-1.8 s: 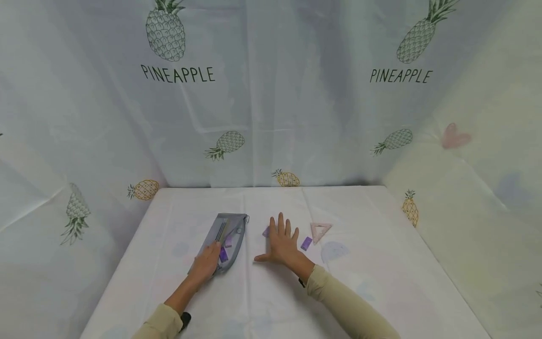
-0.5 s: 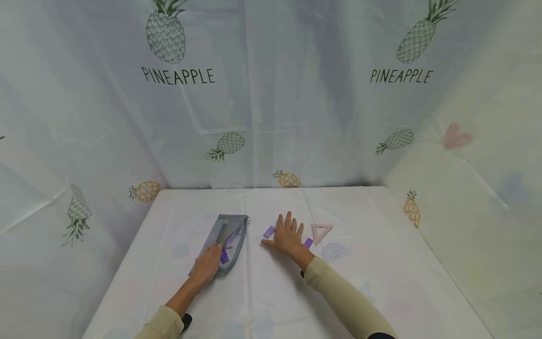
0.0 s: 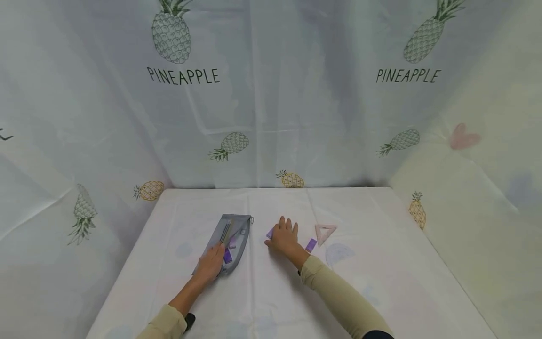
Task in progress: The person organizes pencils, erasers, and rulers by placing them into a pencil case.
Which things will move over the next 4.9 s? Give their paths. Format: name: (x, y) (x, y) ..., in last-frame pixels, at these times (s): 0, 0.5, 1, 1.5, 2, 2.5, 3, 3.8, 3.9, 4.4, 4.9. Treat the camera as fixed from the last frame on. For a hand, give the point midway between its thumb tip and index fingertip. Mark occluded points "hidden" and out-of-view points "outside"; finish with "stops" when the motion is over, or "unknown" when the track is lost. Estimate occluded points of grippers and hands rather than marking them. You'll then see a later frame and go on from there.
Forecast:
purple eraser: (270, 234) (265, 236) (254, 234) (244, 235) (238, 235) stops
right hand: (272, 236) (268, 238) (254, 242) (241, 244) (239, 238) (243, 233) (248, 236) unknown

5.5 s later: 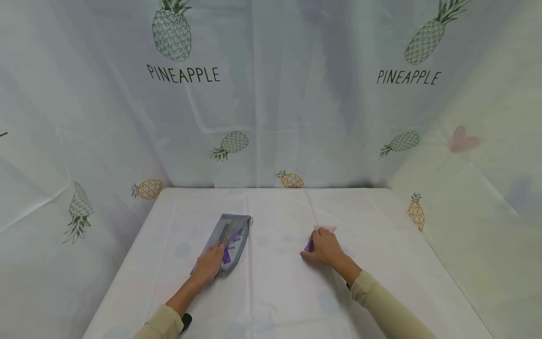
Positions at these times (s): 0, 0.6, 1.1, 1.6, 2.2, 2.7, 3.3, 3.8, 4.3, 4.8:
purple eraser: (310, 246) (306, 245) (296, 244) (285, 241) (259, 238) (240, 237) (230, 241) stops
right hand: (310, 251) (306, 253) (295, 252) (283, 248) (256, 245) (237, 242) (229, 244) (232, 246) (248, 247) unknown

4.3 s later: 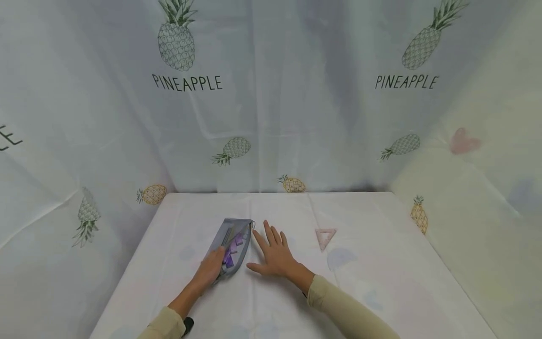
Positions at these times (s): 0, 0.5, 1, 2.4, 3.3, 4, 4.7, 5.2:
pink triangle ruler: (324, 236) (324, 236) (324, 236) (324, 236) hidden (332, 233) (340, 239) (342, 233)

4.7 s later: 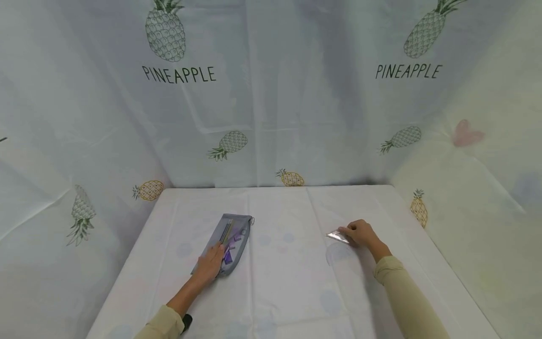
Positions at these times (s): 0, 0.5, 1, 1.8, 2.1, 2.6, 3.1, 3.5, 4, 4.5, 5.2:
pink triangle ruler: (339, 234) (341, 228) (320, 222) (296, 225) (278, 230) (259, 239) (244, 241) (231, 243) (227, 246) (226, 246) (231, 244)
right hand: (348, 236) (351, 225) (330, 219) (304, 223) (286, 229) (264, 239) (248, 243) (237, 244) (229, 245) (225, 252) (240, 243)

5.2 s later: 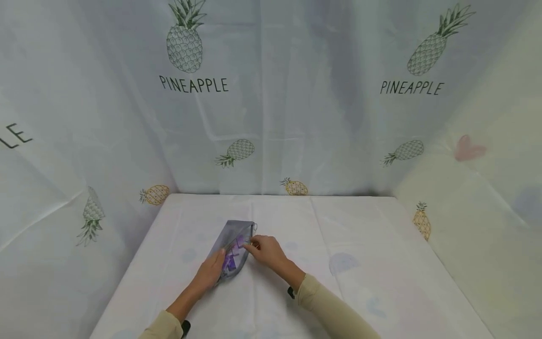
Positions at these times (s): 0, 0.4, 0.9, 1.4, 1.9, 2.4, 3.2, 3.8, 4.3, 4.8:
right hand: (246, 248) (258, 255) (271, 254) unknown

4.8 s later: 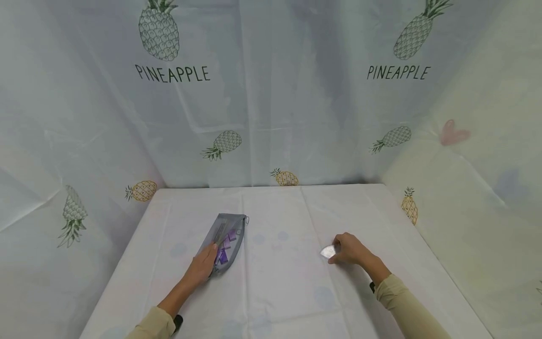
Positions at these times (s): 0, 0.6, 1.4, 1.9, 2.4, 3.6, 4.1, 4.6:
clear plastic protractor: (329, 251) (326, 250) (316, 249) (301, 237) (291, 234) (249, 242) (232, 244) (222, 246)
right hand: (334, 258) (337, 262) (325, 244) (311, 229) (300, 227) (252, 239) (238, 245) (223, 247)

